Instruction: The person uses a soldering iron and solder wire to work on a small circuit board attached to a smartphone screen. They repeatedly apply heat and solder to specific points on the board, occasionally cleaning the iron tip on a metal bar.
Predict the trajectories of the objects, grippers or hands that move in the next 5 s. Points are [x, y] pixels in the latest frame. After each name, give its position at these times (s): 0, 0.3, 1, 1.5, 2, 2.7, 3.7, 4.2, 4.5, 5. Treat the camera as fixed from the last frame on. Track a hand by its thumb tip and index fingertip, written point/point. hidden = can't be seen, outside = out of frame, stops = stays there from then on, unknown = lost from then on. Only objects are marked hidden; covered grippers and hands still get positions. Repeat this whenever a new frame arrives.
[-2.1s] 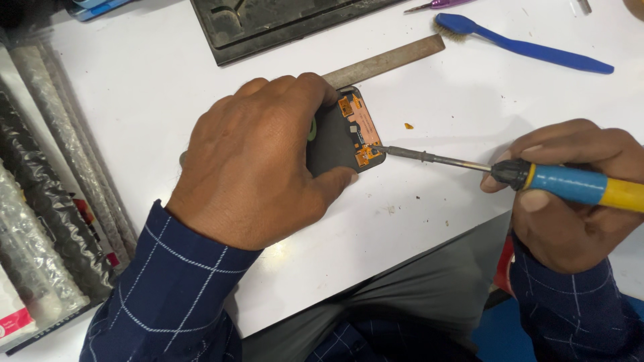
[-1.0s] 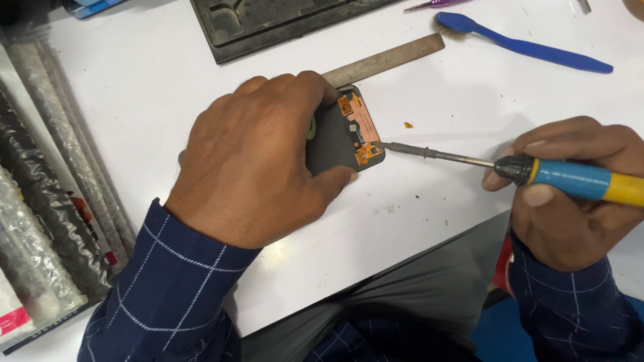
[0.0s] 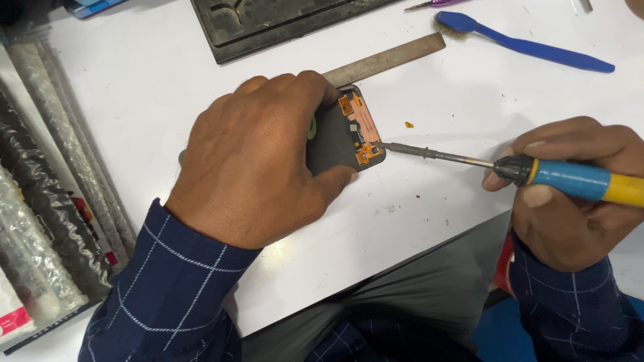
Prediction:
right hand: [522, 178]/[541, 146] [521, 181]/[541, 145] [523, 179]/[546, 147] [524, 177]/[541, 151] [519, 178]/[539, 151] [520, 178]/[547, 152] [527, 177]/[542, 151] [529, 176]/[544, 146] [525, 179]/[543, 147] [541, 174]/[555, 151]

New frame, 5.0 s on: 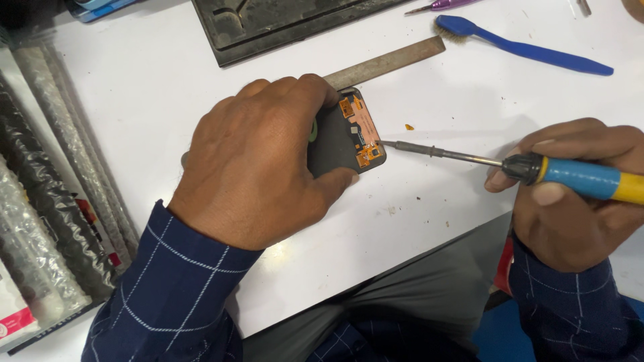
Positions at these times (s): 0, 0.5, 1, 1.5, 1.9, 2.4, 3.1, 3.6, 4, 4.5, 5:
blue and yellow soldering iron: [546, 170] [614, 178] [579, 215] [633, 197] [573, 168] [565, 211] [559, 199] [550, 197] [545, 195] [544, 193] [542, 190]
green solder wire spool: [314, 131] [314, 131] [310, 128] [312, 130] [315, 139] [314, 150] stops
left hand: [344, 176]/[322, 111] [342, 176]/[321, 112] [340, 174]/[319, 110] [343, 175]/[322, 109] [346, 183]/[326, 115] [349, 193]/[326, 122] stops
right hand: [541, 176]/[555, 153] [626, 198]/[589, 187] [590, 225]/[556, 221] [634, 214]/[614, 191] [572, 180]/[567, 154] [537, 212]/[539, 191] [539, 196]/[543, 169] [541, 201]/[549, 165] [538, 205]/[545, 167] [536, 203]/[545, 169] [530, 199]/[542, 163]

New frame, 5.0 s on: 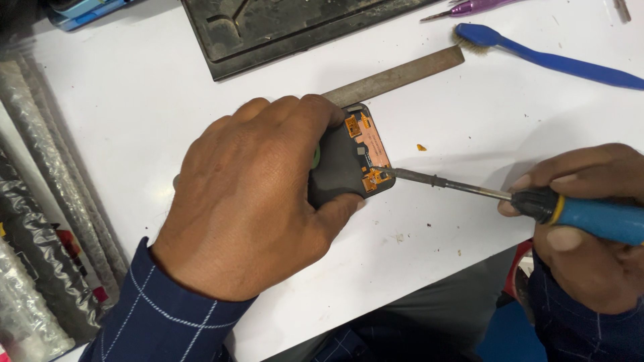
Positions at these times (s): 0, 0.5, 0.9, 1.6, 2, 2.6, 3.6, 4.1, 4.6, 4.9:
blue and yellow soldering iron: [560, 209] [562, 210] [564, 211] [565, 211] [562, 209] [575, 203] [584, 177] [561, 149] [586, 138] [585, 139]
green solder wire spool: [316, 157] [316, 156] [316, 157] [317, 156] [316, 156] [316, 157] [303, 109] [299, 79] [326, 90] [321, 94]
left hand: [354, 204]/[331, 128] [354, 203]/[330, 126] [353, 202]/[330, 126] [354, 203]/[330, 126] [353, 203]/[329, 127] [354, 204]/[329, 126] [323, 138]/[318, 74] [306, 89]/[316, 36] [331, 113]/[330, 61] [333, 111]/[326, 63]
right hand: [547, 218]/[562, 179] [549, 217]/[563, 178] [551, 215]/[564, 178] [555, 222]/[568, 190] [554, 220]/[567, 184] [561, 215]/[569, 185] [586, 186]/[593, 161] [572, 157]/[557, 155] [611, 147]/[578, 140] [621, 147]/[568, 145]

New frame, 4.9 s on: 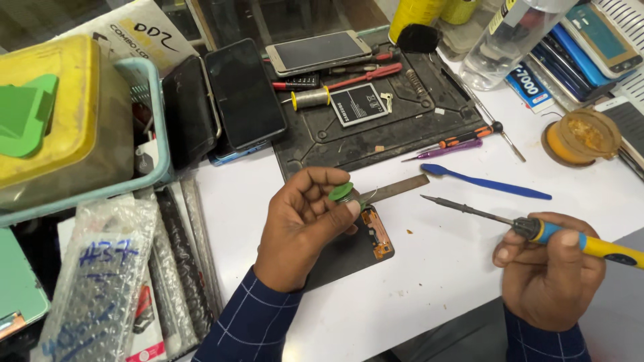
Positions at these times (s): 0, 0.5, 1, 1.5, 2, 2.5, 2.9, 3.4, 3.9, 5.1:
blue and yellow soldering iron: [544, 231] [544, 219] [529, 231] [504, 218] [640, 248] outside outside outside outside hidden
green solder wire spool: [346, 196] [360, 209] [353, 211] [336, 197] [320, 195] [372, 223] [572, 243] [601, 258] [563, 256] [401, 255]
left hand: [354, 207]/[349, 178] [367, 224]/[360, 194] [358, 227]/[353, 194] [344, 210]/[335, 181] [327, 210]/[317, 174] [377, 232]/[371, 199] [574, 259]/[568, 226] [609, 273]/[603, 238] [570, 272]/[561, 238] [411, 268]/[387, 221]
right hand: [570, 237]/[536, 237] [546, 229]/[542, 217] [544, 234]/[517, 229] [524, 217]/[496, 212] outside/[627, 255] outside outside outside outside [477, 137]/[475, 125]

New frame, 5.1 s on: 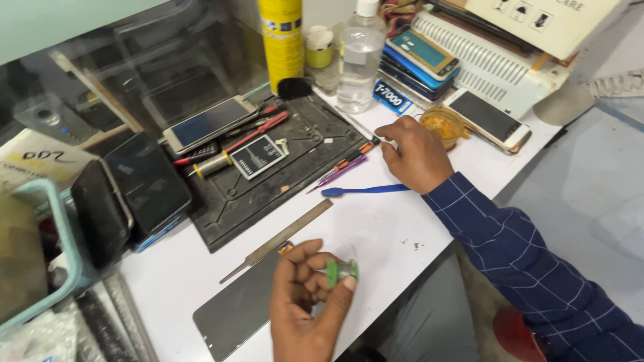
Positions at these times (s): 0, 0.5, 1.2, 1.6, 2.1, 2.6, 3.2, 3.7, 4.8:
green solder wire spool: [342, 271] [269, 244] [270, 248] [271, 251] [269, 252] [270, 251] [275, 248] stops
orange and black screwdriver: [347, 161] [339, 174] [363, 140] [482, 81] [436, 125] [464, 114] [428, 107] [390, 96] [378, 110]
round amber flux jar: [443, 127] [443, 127] [443, 127] [443, 127] [443, 127] [417, 142] [397, 127] [353, 142] [353, 142]
left hand: [353, 280]/[323, 245] [278, 251]/[250, 221] [277, 254]/[250, 226] [277, 259]/[250, 231] [274, 258]/[248, 231] [275, 258]/[248, 229] [281, 256]/[252, 227] stops
right hand: [382, 146]/[377, 136] [356, 177]/[351, 169] [380, 148]/[376, 138] [493, 93]/[494, 84] [444, 128]/[447, 119] [439, 123]/[466, 121] [396, 153]/[428, 112] [386, 115]/[401, 108] [383, 101]/[388, 99]

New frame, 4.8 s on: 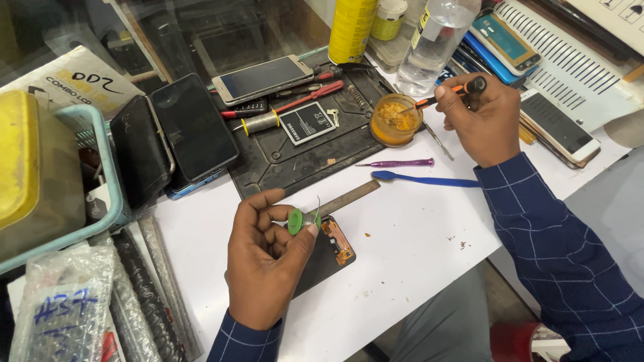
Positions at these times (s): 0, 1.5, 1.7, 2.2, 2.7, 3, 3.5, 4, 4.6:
green solder wire spool: [304, 221] [299, 210] [302, 211] [300, 209] [299, 208] [299, 207] [301, 205] stops
orange and black screwdriver: [443, 97] [434, 213] [434, 213] [435, 216] [429, 221] [429, 224] [430, 218] [432, 214] [437, 210]
left hand: [312, 230]/[284, 196] [305, 219]/[276, 184] [309, 218]/[278, 183] [308, 215]/[277, 185] [306, 216]/[274, 183] [307, 215]/[274, 183] [309, 213]/[276, 181] stops
right hand: [440, 90]/[444, 88] [446, 211]/[441, 203] [444, 211]/[440, 206] [447, 219]/[442, 206] [448, 227]/[438, 213] [452, 234]/[439, 219] [450, 225]/[442, 217] [451, 219]/[444, 212] [457, 216]/[449, 206]

